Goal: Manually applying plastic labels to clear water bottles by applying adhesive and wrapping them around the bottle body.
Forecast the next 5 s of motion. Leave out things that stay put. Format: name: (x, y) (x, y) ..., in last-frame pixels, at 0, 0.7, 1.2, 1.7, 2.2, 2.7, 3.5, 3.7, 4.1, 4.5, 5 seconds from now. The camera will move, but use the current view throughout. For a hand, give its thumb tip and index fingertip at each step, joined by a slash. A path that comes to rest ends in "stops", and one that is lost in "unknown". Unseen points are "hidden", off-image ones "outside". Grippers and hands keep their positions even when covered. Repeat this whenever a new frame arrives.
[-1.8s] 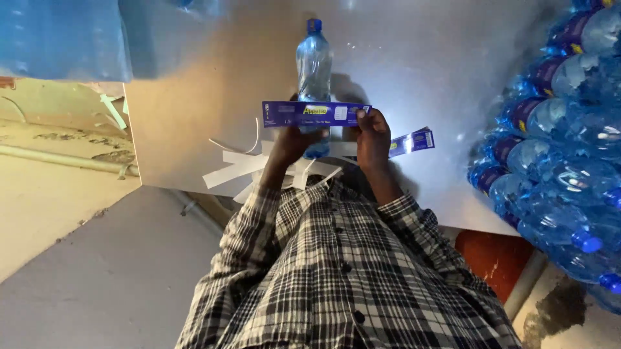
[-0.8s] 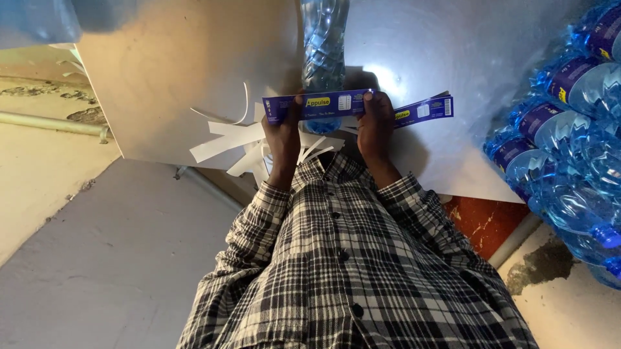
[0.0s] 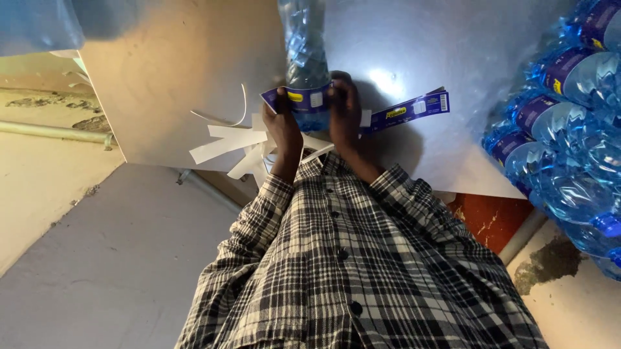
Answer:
clear blue-capped water bottle: (306, 53) (311, 53) (360, 70) (438, 108) (509, 194) (524, 211) stops
purple bottle label: (303, 99) (303, 97) (347, 128) (385, 149) (473, 172) (480, 183) stops
purple bottle label: hidden hidden hidden hidden (377, 113) (383, 118) (391, 125) (399, 135) (385, 105) (405, 95) (342, 121)
white backing paper strip: hidden hidden hidden hidden hidden hidden hidden (396, 137) (386, 102) (398, 96) (372, 117)
left hand: (283, 85)/(287, 92) (288, 90)/(290, 94) (320, 106)/(318, 94) (346, 117)/(350, 117) (352, 121)/(349, 109) (365, 127)/(361, 110) (413, 111)/(414, 94) (419, 117)/(419, 100) (398, 110)/(396, 92) (293, 91)/(285, 92) (378, 128)/(376, 113)
right hand: (330, 83)/(331, 78) (326, 50)/(331, 40) (390, 35)/(335, 29) (406, 117)/(400, 84) (459, 178)/(492, 195) (423, 167)/(436, 171) (437, 133)/(434, 130) (444, 123)/(441, 112) (390, 105)/(388, 110) (460, 100)/(458, 107) (392, 114)/(380, 106)

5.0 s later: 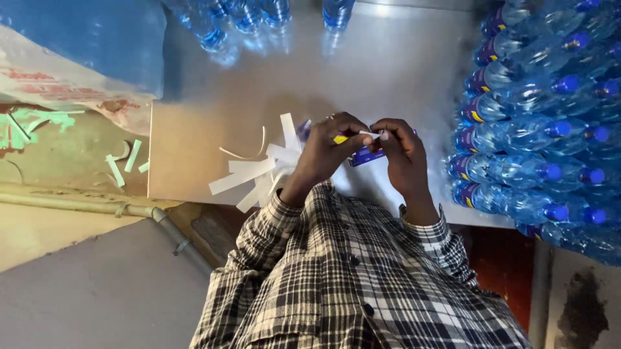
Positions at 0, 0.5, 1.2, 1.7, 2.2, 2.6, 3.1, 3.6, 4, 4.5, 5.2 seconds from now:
clear blue-capped water bottle: (337, 13) (337, 13) (337, 13) (272, 46) (304, 90) (312, 87) (312, 87) (312, 87) (307, 93) (299, 100) (333, 98)
purple bottle label: (342, 138) (289, 99) (352, 89) (348, 124) (311, 117) (305, 134) (313, 131) (311, 130) (305, 131) (304, 138) (328, 142)
white backing paper strip: (367, 134) (323, 135) hidden hidden hidden hidden hidden hidden hidden hidden hidden
left hand: (372, 141)/(369, 130) (229, 101)/(233, 100) (324, 93)/(293, 55) (289, 25)/(256, 13) (321, 140)/(304, 115) (293, 126)/(289, 130) (299, 126)/(297, 123) (296, 125)/(295, 125) (295, 123)/(293, 130) (296, 135)/(301, 137) (302, 136)/(307, 137)
right hand: (383, 130)/(373, 126) (340, 146)/(340, 140) (385, 106)/(388, 107) (400, 110)/(392, 118) (352, 118)/(352, 128) (348, 121)/(354, 136) (356, 119)/(356, 133) (356, 120)/(355, 130) (335, 117)/(332, 118) (327, 119)/(321, 118) (347, 79)/(317, 85)

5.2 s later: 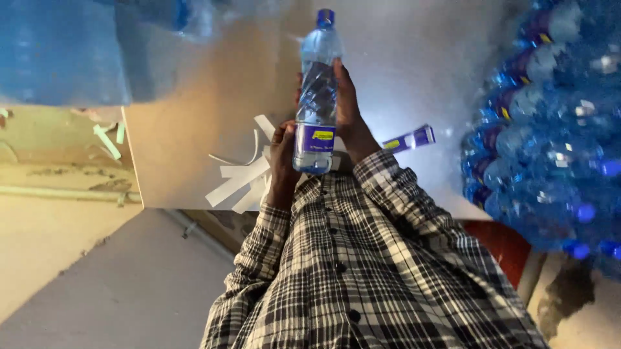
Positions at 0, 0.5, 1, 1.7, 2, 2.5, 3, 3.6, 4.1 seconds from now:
clear blue-capped water bottle: (318, 94) (365, 94) (471, 88) (490, 73) stops
purple bottle label: (316, 139) (341, 151) (431, 94) (448, 84) stops
purple bottle label: hidden (400, 143) (400, 143) (378, 144) (391, 154) (350, 154) (329, 176) (346, 204) (342, 182)
white backing paper strip: hidden hidden hidden hidden hidden (347, 120) (328, 138) (340, 161) (335, 152)
left hand: (290, 127)/(296, 127) (325, 127)/(325, 119) (283, 128)/(289, 129) (302, 128)/(305, 129) (356, 123)/(359, 114) (344, 120)/(343, 110) (330, 137)/(333, 132) (344, 147)/(345, 146) (328, 134)/(323, 128)
right hand: (336, 62)/(302, 70) (392, 74)/(337, 66) (441, 80)/(482, 76) (408, 130)/(410, 127) (396, 133)/(397, 133) (347, 131)/(349, 135) (339, 133)/(340, 142) (352, 145)/(352, 146) (346, 146)/(345, 144)

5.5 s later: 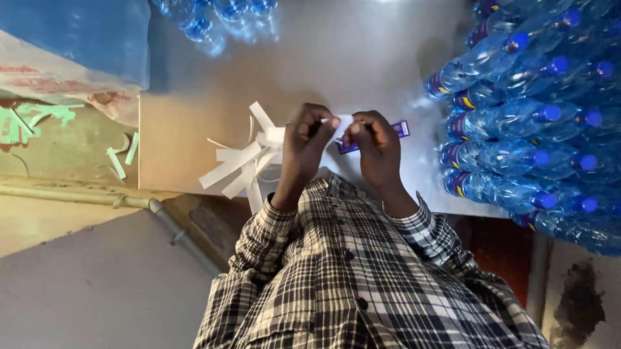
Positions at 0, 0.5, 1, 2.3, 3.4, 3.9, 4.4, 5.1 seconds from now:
clear blue-capped water bottle: (263, 6) (263, 6) (263, 6) (263, 6) (269, 18) (304, 75) (297, 75) (297, 75)
purple bottle label: (339, 127) (239, 110) (312, 123) (351, 91) (380, 81) (333, 106) (297, 117) (302, 123)
white backing paper strip: (338, 126) (226, 110) (309, 131) (319, 143) hidden hidden hidden hidden
left hand: (337, 122)/(334, 120) (211, 106)/(189, 103) (303, 122)/(295, 112) (297, 127)/(307, 114) (287, 14)/outside (321, 82)/(303, 86) (288, 111)/(283, 109) (287, 114)/(285, 108)
right hand: (355, 124)/(350, 123) (320, 182)/(320, 165) (311, 121)/(312, 114) (356, 113)/(364, 104) (423, 89)/(420, 86) (367, 86)/(369, 83) (334, 100)/(334, 100) (346, 101)/(346, 106)

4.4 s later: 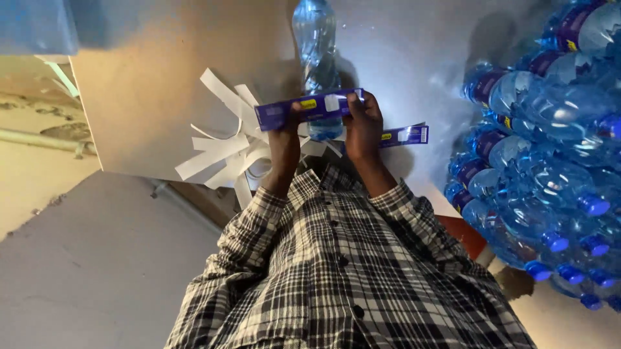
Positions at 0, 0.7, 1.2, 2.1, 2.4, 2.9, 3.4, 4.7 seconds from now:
clear blue-capped water bottle: (318, 63) (318, 63) (315, 69) (306, 75) (333, 85) (390, 88) (515, 45) (489, 62)
purple bottle label: (309, 109) (300, 128) (298, 126) (293, 119) (321, 131) (347, 137) (457, 49) (439, 74)
purple bottle label: hidden hidden hidden hidden hidden (378, 149) (378, 149) (351, 142)
left hand: (300, 103)/(293, 97) (302, 111)/(299, 101) (299, 109)/(295, 100) (280, 101)/(284, 108) (300, 116)/(300, 113) (313, 109)/(324, 107) (325, 128)/(324, 126) (365, 124)/(360, 99)
right hand: (352, 94)/(351, 92) (368, 101)/(365, 103) (355, 99)/(352, 102) (326, 67)/(335, 46) (354, 56)/(328, 60) (387, 98)/(401, 60) (497, 35)/(550, 61) (378, 121)/(380, 105)

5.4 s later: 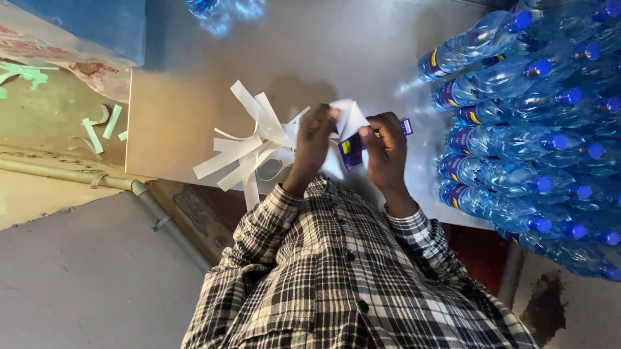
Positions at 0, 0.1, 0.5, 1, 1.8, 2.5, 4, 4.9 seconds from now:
clear blue-capped water bottle: hidden hidden hidden hidden hidden hidden (322, 77) (311, 91)
purple bottle label: (351, 131) (364, 120) (366, 140) (345, 141) (298, 88) (326, 122) (317, 123) (308, 128)
white backing paper strip: (345, 116) (318, 118) (305, 143) hidden hidden hidden hidden hidden
left hand: (338, 109)/(344, 121) (303, 103)/(307, 116) (310, 152)/(296, 123) (339, 134)/(340, 131) (335, 140)/(324, 123) (257, 26)/(224, 17) (305, 117)/(303, 109) (296, 128)/(300, 129)
right hand: (363, 126)/(362, 126) (389, 121)/(392, 110) (379, 149)/(376, 139) (352, 136)/(351, 134) (336, 128)/(342, 116) (385, 102)/(386, 93) (356, 108)/(358, 111) (336, 106)/(330, 110)

